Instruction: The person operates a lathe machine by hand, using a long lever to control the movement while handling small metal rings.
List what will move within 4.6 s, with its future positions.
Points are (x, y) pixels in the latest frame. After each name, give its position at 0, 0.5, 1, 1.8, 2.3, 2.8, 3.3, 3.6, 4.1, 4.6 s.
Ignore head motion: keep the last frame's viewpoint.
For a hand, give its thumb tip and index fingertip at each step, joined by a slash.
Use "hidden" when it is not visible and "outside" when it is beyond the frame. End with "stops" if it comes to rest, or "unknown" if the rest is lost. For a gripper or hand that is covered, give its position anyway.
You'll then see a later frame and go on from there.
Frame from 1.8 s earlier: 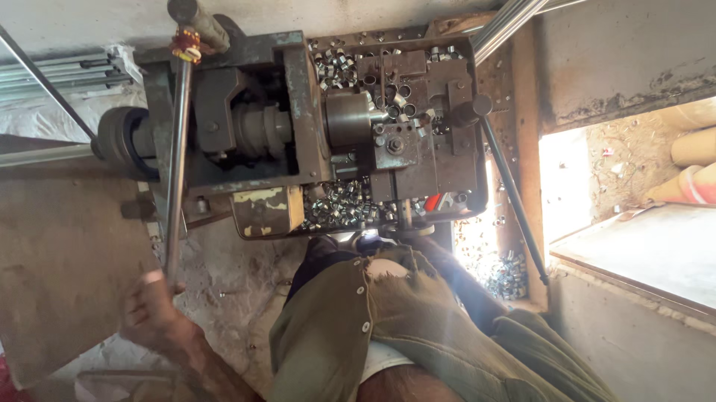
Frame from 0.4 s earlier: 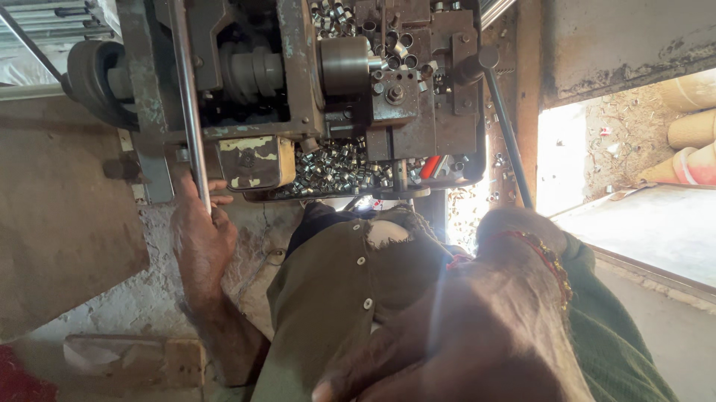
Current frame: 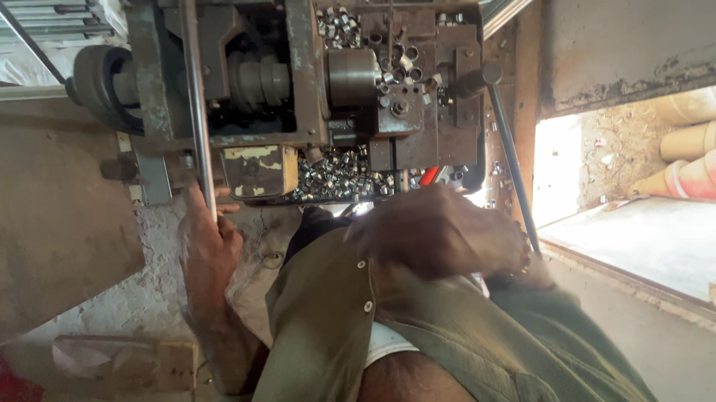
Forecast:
long steel lever: (199, 121) (197, 116) (194, 117) (194, 117) (193, 120) (194, 120) (196, 122) (189, 126) (184, 132) (191, 132)
bunch of small metal rings: (405, 65) (405, 65) (402, 73) (385, 76) hidden hidden hidden hidden hidden hidden
left hand: (229, 222)/(206, 179) (224, 222)/(207, 175) (221, 224)/(201, 177) (222, 224)/(205, 179) (224, 226)/(200, 176) (227, 226)/(202, 180) (223, 224)/(212, 186) (215, 223)/(200, 182) (212, 229)/(195, 185) (219, 225)/(201, 181)
right hand: (385, 232)/(374, 250) (437, 121)/(451, 80) (418, 104)/(416, 48) (390, 78)/(382, 58) (387, 76)/(381, 55) (384, 73)/(378, 62) (398, 58)/(392, 56) (418, 18)/(406, 38) outside/(358, 33) (317, 7)/(333, 26)

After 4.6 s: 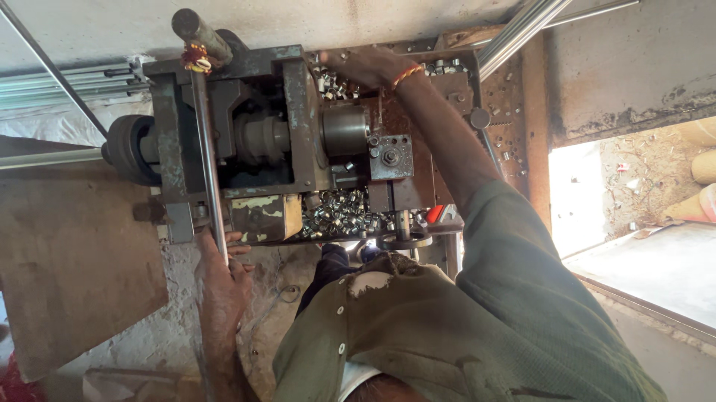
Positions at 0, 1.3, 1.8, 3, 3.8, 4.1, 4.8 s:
long steel lever: (210, 176) (180, 181) (184, 177) (231, 178) (262, 182) (279, 172) (293, 158)
left hand: (236, 259)/(219, 220) (212, 263)/(200, 223) (217, 261)/(204, 219) (255, 249)/(241, 214) (298, 252)/(278, 204) (320, 252)/(305, 194) (332, 228)/(321, 186)
right hand: (321, 56)/(339, 67) (417, 75)/(418, 64) (370, 239)/(364, 230) (342, 168)/(350, 146) (364, 148)/(365, 146) (370, 202)/(369, 199) (371, 217)/(374, 212)

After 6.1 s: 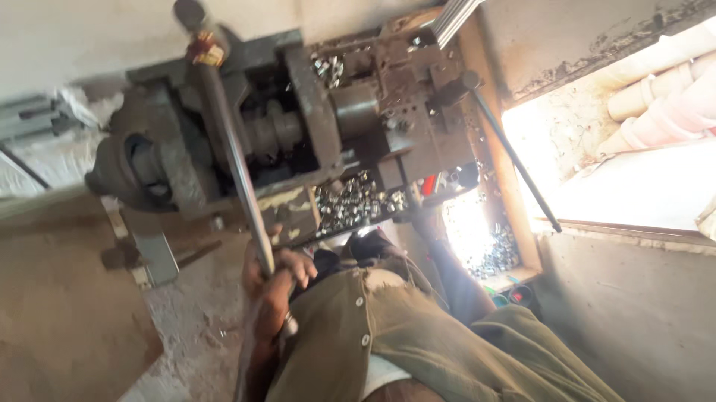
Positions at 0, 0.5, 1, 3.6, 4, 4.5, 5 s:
long steel lever: (243, 184) (230, 178) (247, 163) hidden (163, 170) stops
round metal handwheel: hidden (412, 226) (415, 242) (421, 237) (420, 237) (420, 242) (421, 234)
cross slide with tool post: (401, 128) (391, 144) (398, 159) (417, 164) (416, 160) (415, 166) (418, 157)
left hand: (293, 266)/(281, 224) (284, 296)/(267, 271) (259, 278)/(234, 264) unknown
right hand: (401, 217)/(406, 212) (392, 223)/(396, 217) (389, 239)/(389, 238) (393, 249)/(389, 237) (432, 254)/(427, 262) (397, 246)/(396, 244) (448, 229)/(422, 251)

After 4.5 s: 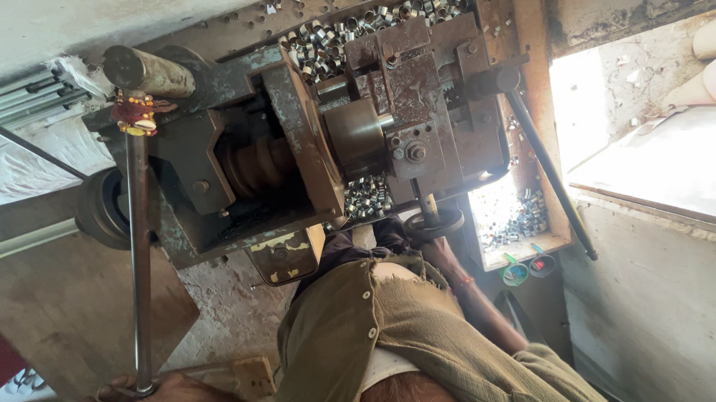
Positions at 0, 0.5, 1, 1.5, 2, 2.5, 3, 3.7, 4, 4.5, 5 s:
right hand: (410, 234)/(408, 228) (462, 219)/(436, 239) (479, 215)/(452, 239) (481, 210)/(458, 236) (406, 226)/(407, 227) (414, 224)/(408, 222) (437, 237)/(427, 230) (477, 212)/(450, 234) (481, 207)/(460, 238) (433, 223)/(430, 222) (415, 226)/(411, 210)

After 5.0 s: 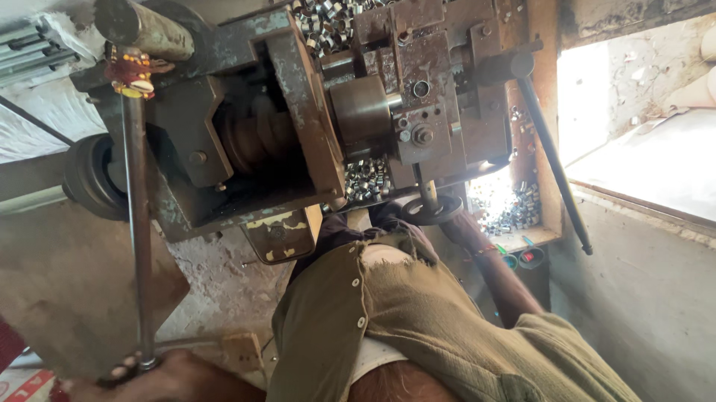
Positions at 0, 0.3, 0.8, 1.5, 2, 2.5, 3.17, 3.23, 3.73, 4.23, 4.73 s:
left hand: (66, 376)/(84, 360) (62, 378)/(82, 362) (56, 377)/(79, 363) (56, 378)/(83, 367) (63, 379)/(93, 370) (55, 379)/(75, 367) (60, 381)/(70, 375) (60, 381)/(69, 375) (60, 387)/(62, 384) (101, 382)/(71, 390) (67, 374)/(56, 378)
right hand: (411, 218)/(408, 202) (429, 227)/(427, 221) (468, 211)/(441, 224) (421, 224)/(414, 229) (408, 227)/(400, 213) (435, 226)/(424, 220) (476, 202)/(454, 230) (478, 204)/(455, 229) (408, 219)/(403, 221) (406, 219)/(404, 214) (440, 225)/(428, 214)

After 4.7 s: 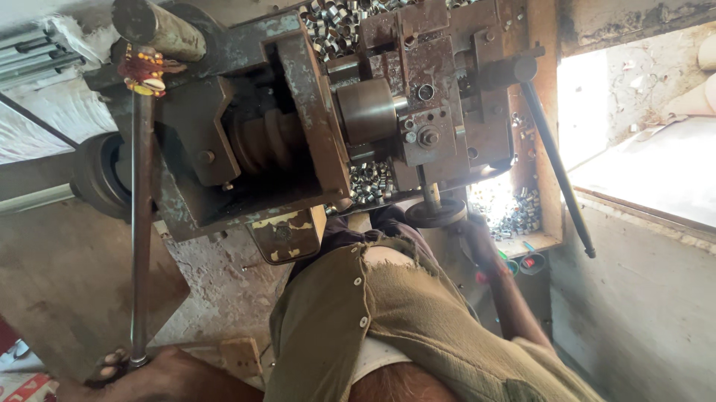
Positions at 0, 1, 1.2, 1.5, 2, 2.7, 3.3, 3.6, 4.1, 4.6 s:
left hand: (72, 366)/(61, 370) (59, 375)/(74, 369) (63, 377)/(67, 374) (57, 377)/(82, 374) (62, 376)/(88, 364) (59, 378)/(64, 363) (64, 377)/(61, 382) (63, 384)/(81, 369) (74, 376)/(84, 365) (57, 378)/(73, 376)
right hand: (443, 224)/(431, 213) (478, 201)/(457, 230) (423, 219)/(412, 229) (450, 221)/(438, 222) (406, 222)/(403, 221) (463, 208)/(441, 221) (445, 225)/(436, 223) (425, 225)/(419, 224) (419, 220)/(414, 215) (416, 224)/(409, 219)

